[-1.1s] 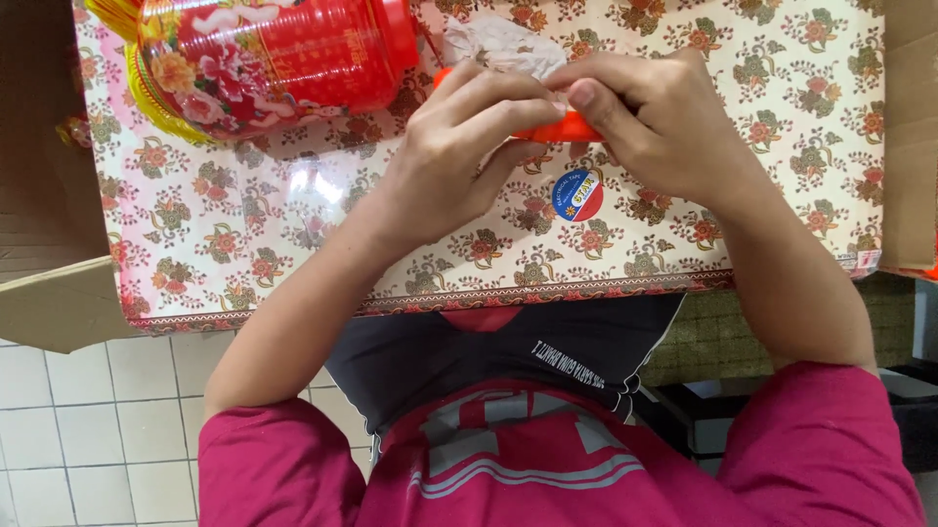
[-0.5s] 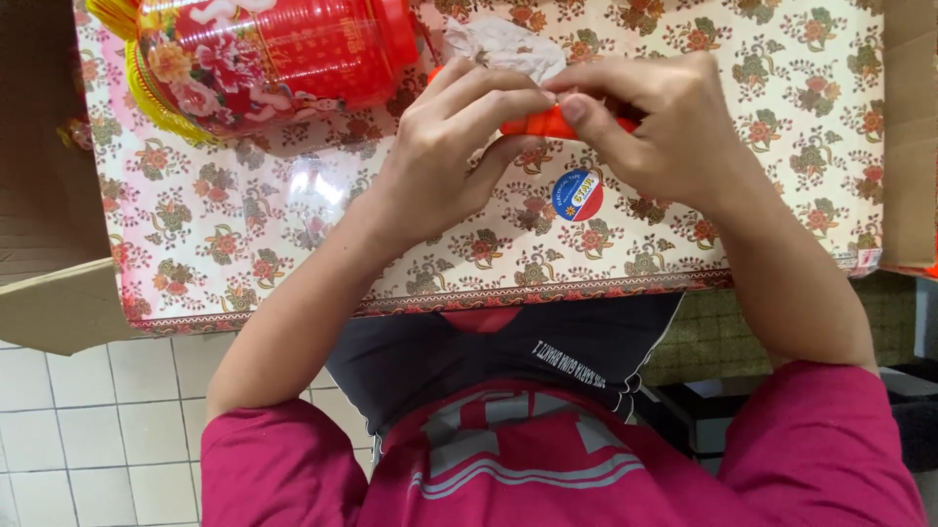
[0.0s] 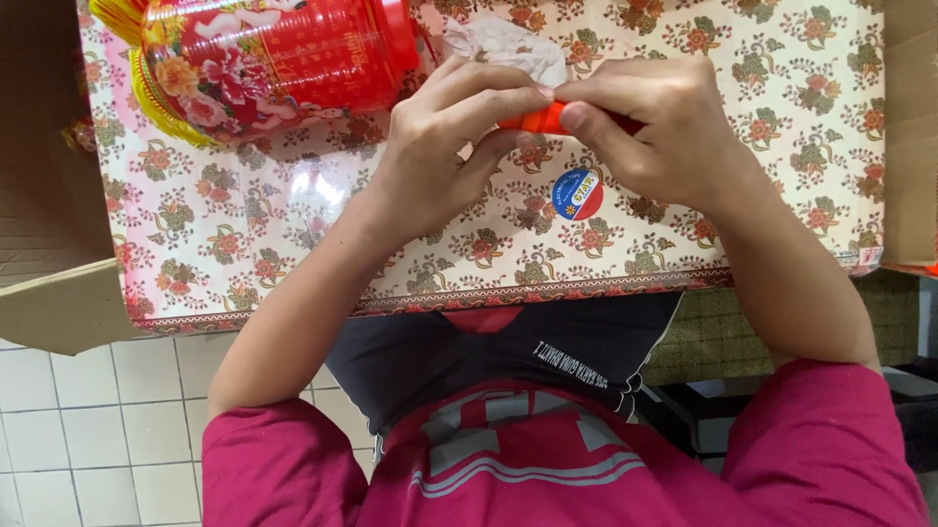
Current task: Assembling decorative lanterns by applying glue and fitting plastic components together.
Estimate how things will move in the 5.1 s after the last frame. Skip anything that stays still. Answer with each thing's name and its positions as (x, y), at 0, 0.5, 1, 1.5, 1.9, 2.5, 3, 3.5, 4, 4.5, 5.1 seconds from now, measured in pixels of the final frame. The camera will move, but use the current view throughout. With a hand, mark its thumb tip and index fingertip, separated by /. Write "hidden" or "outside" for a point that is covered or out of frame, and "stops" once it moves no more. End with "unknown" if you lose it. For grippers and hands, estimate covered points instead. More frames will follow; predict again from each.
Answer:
orange plastic lantern handle: (548, 119) (547, 112) (550, 108) (547, 102) (547, 105) (547, 107) (532, 106) (535, 102) (536, 97) (539, 104) (533, 113)
left hand: (534, 124)/(546, 95) (535, 124)/(545, 92) (533, 119)/(541, 86) (536, 115)/(538, 78) (535, 111)/(537, 79) (530, 110)/(534, 85) (525, 109)/(519, 75) (525, 106)/(523, 78) (514, 94)/(511, 80) (527, 106)/(523, 82) (511, 85)/(492, 112)
right hand: (558, 109)/(551, 97) (560, 111)/(555, 91) (551, 113)/(554, 65) (549, 106)/(558, 78) (541, 128)/(550, 90) (550, 126)/(540, 122) (530, 132)/(540, 89) (547, 110)/(552, 105) (538, 118)/(554, 76) (542, 117)/(548, 93) (521, 135)/(548, 89)

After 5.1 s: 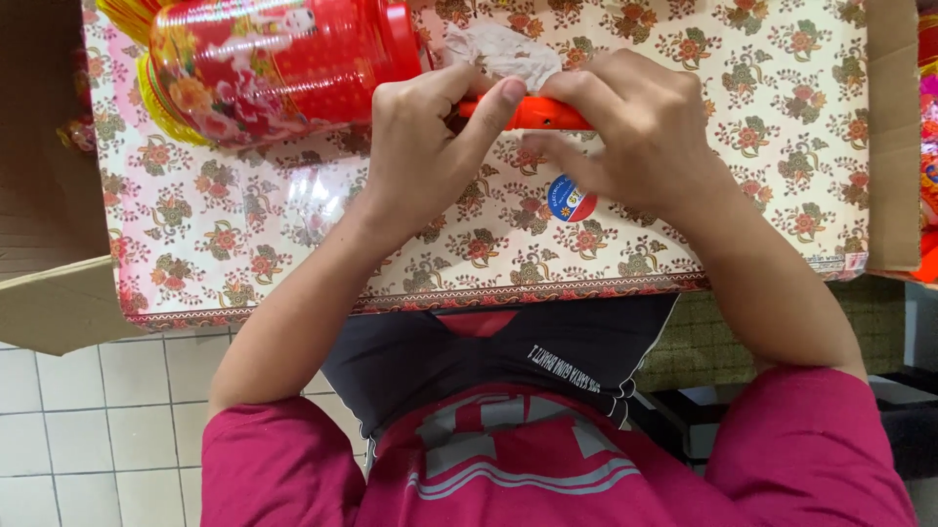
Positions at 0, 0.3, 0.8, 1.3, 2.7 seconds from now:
orange plastic lantern handle: (535, 113) (537, 100) (540, 115) (540, 114) (523, 94)
red floral lantern with yellow tassels: (274, 67) (278, 72) (275, 60) (279, 86) (279, 100)
left hand: (515, 84)/(495, 111) (514, 79)/(502, 89) (525, 97)/(514, 100) (532, 106)/(521, 88) (521, 100)/(508, 70)
right hand: (522, 134)/(549, 90) (529, 116)/(545, 79) (517, 134)/(550, 88) (535, 130)/(557, 91) (551, 116)/(552, 86)

